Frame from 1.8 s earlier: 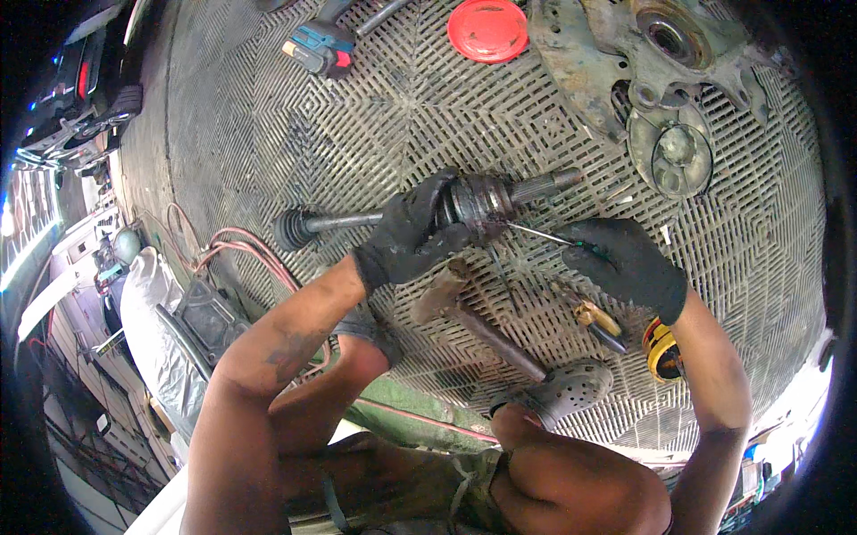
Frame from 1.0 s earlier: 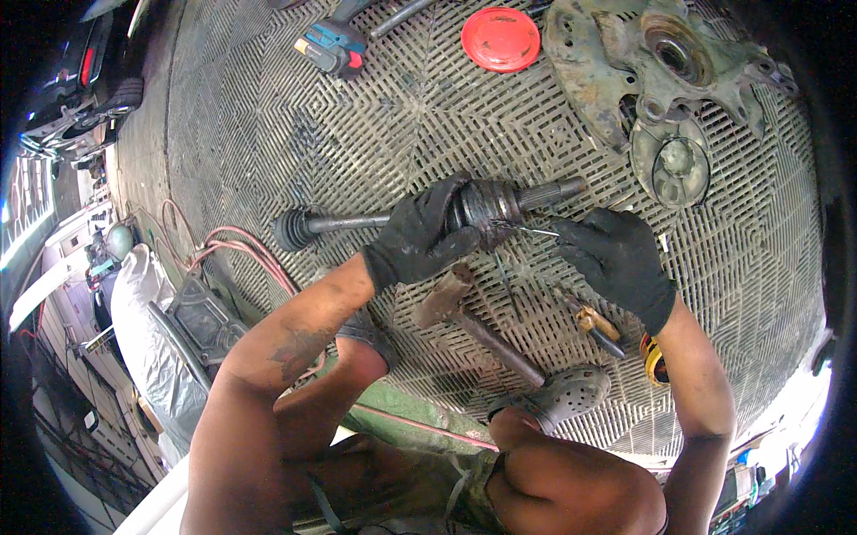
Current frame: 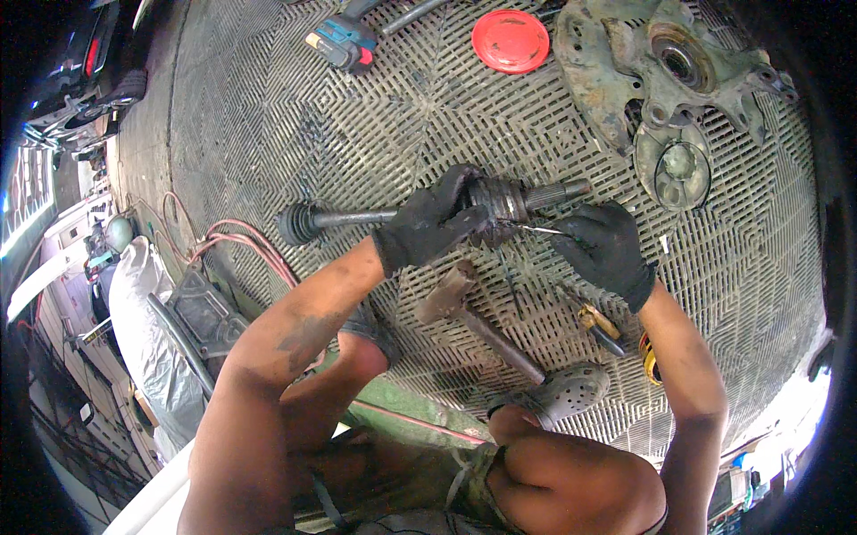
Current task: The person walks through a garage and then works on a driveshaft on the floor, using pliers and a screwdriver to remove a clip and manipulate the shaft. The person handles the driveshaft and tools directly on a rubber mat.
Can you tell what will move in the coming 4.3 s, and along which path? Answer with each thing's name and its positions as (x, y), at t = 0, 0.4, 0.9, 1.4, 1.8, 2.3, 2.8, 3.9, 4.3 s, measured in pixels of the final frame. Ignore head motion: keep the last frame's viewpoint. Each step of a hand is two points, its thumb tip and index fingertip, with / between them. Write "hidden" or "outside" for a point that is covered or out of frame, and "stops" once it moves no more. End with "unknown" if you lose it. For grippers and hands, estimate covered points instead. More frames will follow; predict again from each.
driveshaft with black rubber boots: (435, 210) (438, 211) (440, 213) (440, 213) (432, 213) (422, 215) (429, 213) (416, 215) (432, 209)
green-handled screwdriver: (556, 233) (555, 230) (542, 229) (536, 231) (524, 228) (516, 229) (536, 236) (598, 229) (654, 277)
left hand: (479, 217)/(473, 175) (489, 212)/(480, 176) (488, 207)/(485, 172) (487, 204)/(486, 168) (483, 190)/(490, 173) (482, 184)/(488, 169) (483, 196)/(489, 169) (482, 194)/(476, 158) (438, 226)/(438, 154)
right hand: (559, 244)/(560, 229) (560, 240)/(567, 227) (548, 238)/(556, 225) (540, 237)/(545, 218) (547, 233)/(557, 224) (549, 232)/(559, 225) (542, 242)/(555, 237) (625, 245)/(643, 246) (634, 273)/(644, 251)

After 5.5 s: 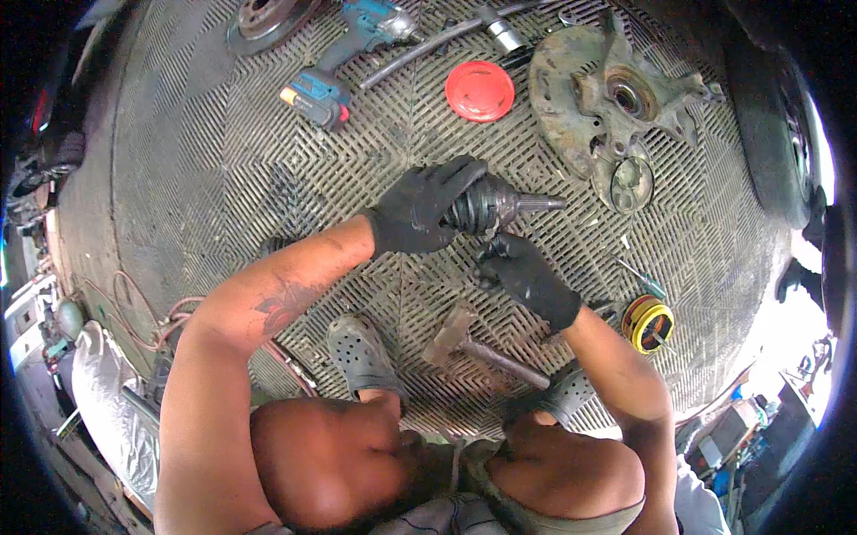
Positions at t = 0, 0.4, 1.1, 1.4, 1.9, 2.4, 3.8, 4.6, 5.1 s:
driveshaft with black rubber boots: (418, 218) (394, 228) (400, 221) (401, 219) (408, 220) (408, 222) (395, 223) stops
yellow and black pliers: (600, 312) (600, 312) (600, 312) (600, 312) (600, 312) (580, 328) (539, 263) (542, 259) (529, 256)
left hand: (450, 231)/(477, 164) (494, 251)/(513, 232) (497, 235)/(517, 202) (504, 231)/(524, 198) (494, 242)/(508, 203) (489, 243)/(478, 160) (490, 241)/(485, 164) (489, 242)/(487, 168) (495, 246)/(498, 169)
right hand: (481, 261)/(474, 257) (505, 271)/(497, 273) (481, 238)/(495, 250) (480, 235)/(496, 246) (479, 236)/(496, 234) (593, 325)/(588, 298) (555, 290)/(535, 273) (556, 284)/(536, 264) (530, 282)/(519, 253)

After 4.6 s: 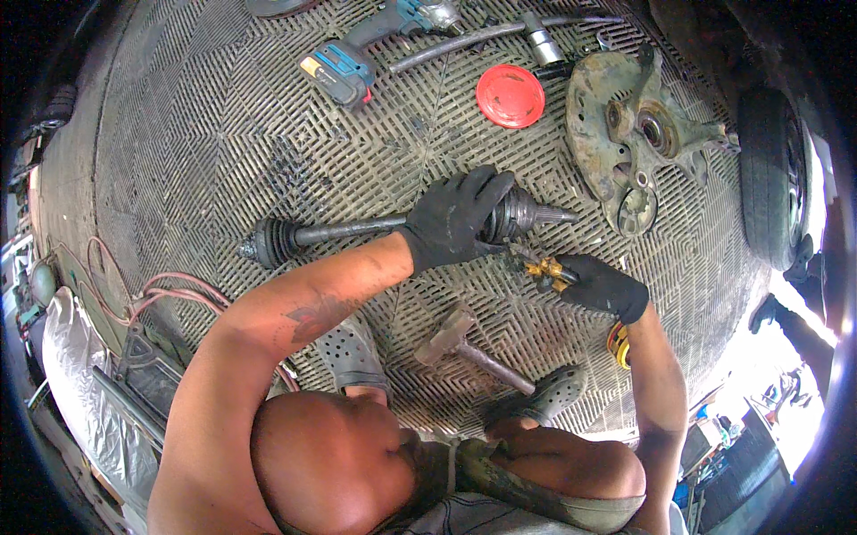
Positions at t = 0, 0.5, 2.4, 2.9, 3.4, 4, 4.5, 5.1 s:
driveshaft with black rubber boots: (410, 222) (408, 221) (418, 249) (418, 249) (414, 255) (400, 236) (401, 232) (395, 230)
yellow and black pliers: (549, 272) (539, 268) (497, 318) (508, 296) (514, 310) (549, 292) (559, 281) (534, 284)
left hand: (496, 247)/(507, 174) (502, 252)/(518, 177) (520, 327)/(518, 338) (494, 343)/(505, 314) (467, 298)/(484, 234) (479, 265)/(486, 196) (489, 260)/(495, 193) (487, 265)/(494, 193)
right hand: (556, 296)/(538, 274) (533, 292)/(523, 261) (499, 363)/(469, 341) (503, 325)/(483, 309) (511, 327)/(491, 290) (537, 298)/(549, 268) (548, 298)/(576, 266) (546, 309)/(533, 277)

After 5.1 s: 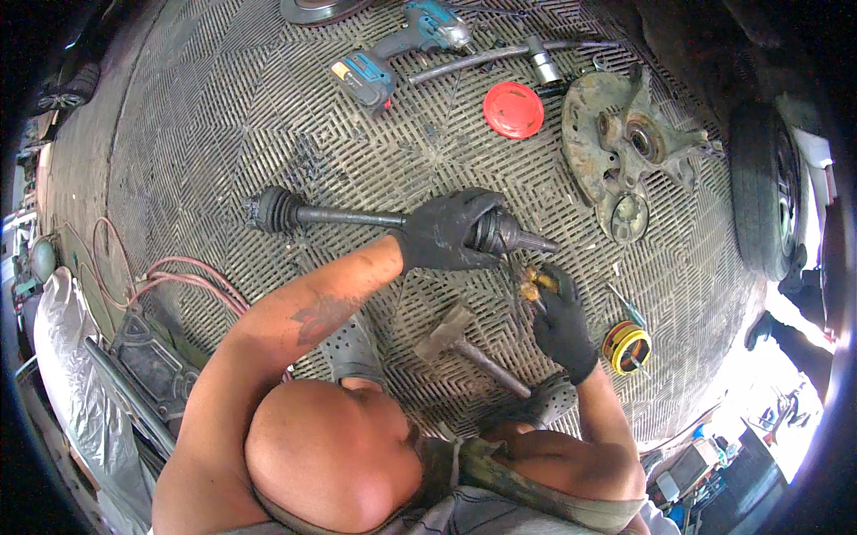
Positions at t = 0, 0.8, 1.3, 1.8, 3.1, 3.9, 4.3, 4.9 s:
yellow and black pliers: (533, 285) (537, 259) (531, 250) (540, 237) (548, 231) (538, 223) (538, 221) (665, 271)
left hand: (490, 264)/(498, 197) (490, 261)/(501, 194) (495, 263)/(500, 193) (499, 263)/(502, 195) (498, 263)/(501, 194) (500, 264)/(502, 193) (499, 264)/(503, 195) (447, 261)/(446, 185)
right hand: (544, 312)/(533, 280) (545, 287)/(546, 253) (542, 264)/(546, 229) (550, 242)/(552, 217) (559, 257)/(552, 224) (554, 235)/(550, 202) (549, 228)/(551, 209) (649, 271)/(673, 266)

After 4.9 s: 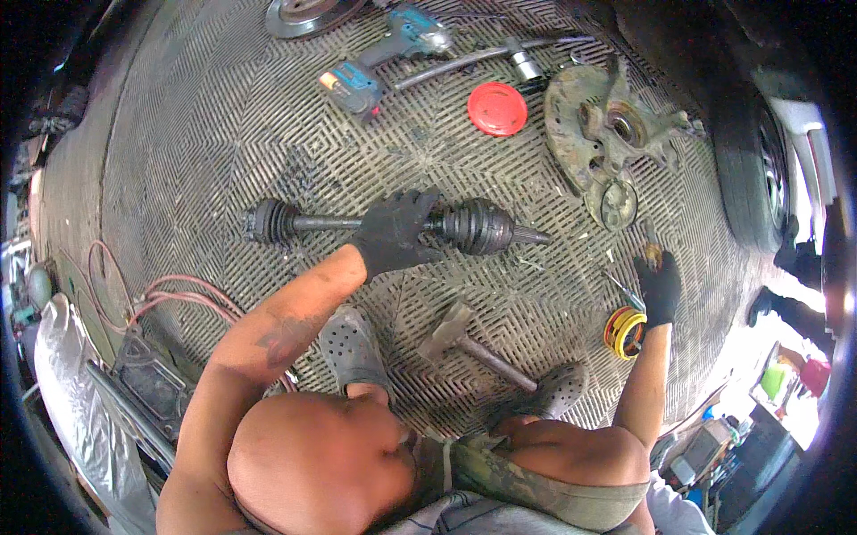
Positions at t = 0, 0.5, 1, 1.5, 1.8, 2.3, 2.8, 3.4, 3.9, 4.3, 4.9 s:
driveshaft with black rubber boots: (399, 223) (407, 225) (411, 224) (408, 232) (407, 230) (408, 235) (395, 233) (395, 231) (398, 233) (382, 233) (392, 234)
small sledgehammer: (475, 349) (475, 349) (475, 349) (475, 349) (475, 349) (475, 349) (475, 349) (527, 305) (686, 241) (678, 259) (680, 282)
left hand: (438, 262)/(431, 188) (411, 241)/(407, 209) (397, 233)/(387, 219) (392, 237)/(382, 228) (393, 237)/(383, 228) (397, 241)/(383, 232) (385, 243)/(368, 234) (391, 190)/(387, 193) (395, 261)/(383, 233) (390, 254)/(378, 232) (348, 230)/(364, 241)
right hand: (636, 255)/(659, 248) (535, 220)/(537, 202) (516, 246)/(520, 215) (504, 254)/(508, 241) (511, 261)/(510, 244) (508, 262)/(513, 247) (478, 344)/(492, 323) (540, 317)/(541, 298) (682, 263)/(694, 251) (677, 278)/(687, 270) (521, 272)/(522, 239)

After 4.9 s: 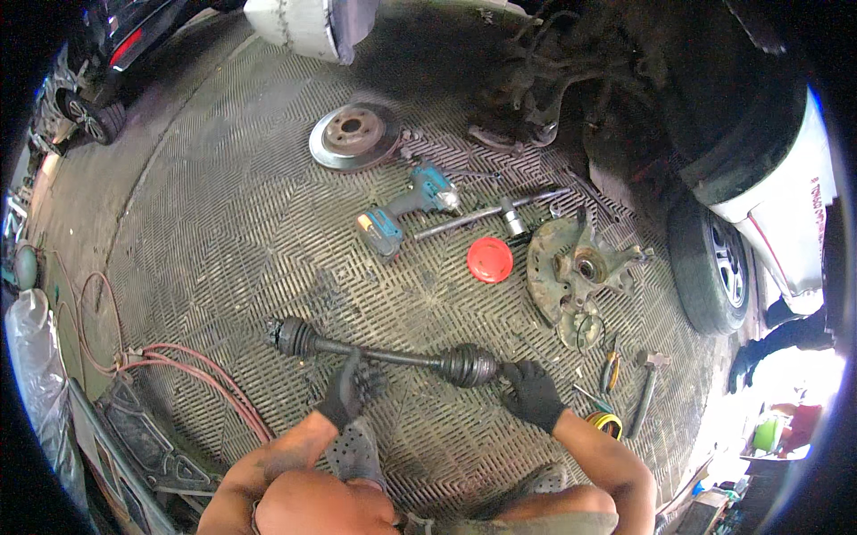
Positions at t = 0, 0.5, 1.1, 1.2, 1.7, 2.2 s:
driveshaft with black rubber boots: (396, 357) (392, 352) (519, 250) (531, 247) (590, 199) (602, 165)
left hand: (361, 349)/(372, 360) (367, 322)/(374, 330) (540, 214)/(538, 227) (551, 197)/(548, 212) (605, 169)/(600, 177) (595, 119)/(603, 136)
right hand: (505, 393)/(506, 366) (508, 396)/(513, 382) (521, 409)/(522, 392) (532, 399)/(532, 382) (605, 338)/(607, 330) (598, 275)/(600, 270)

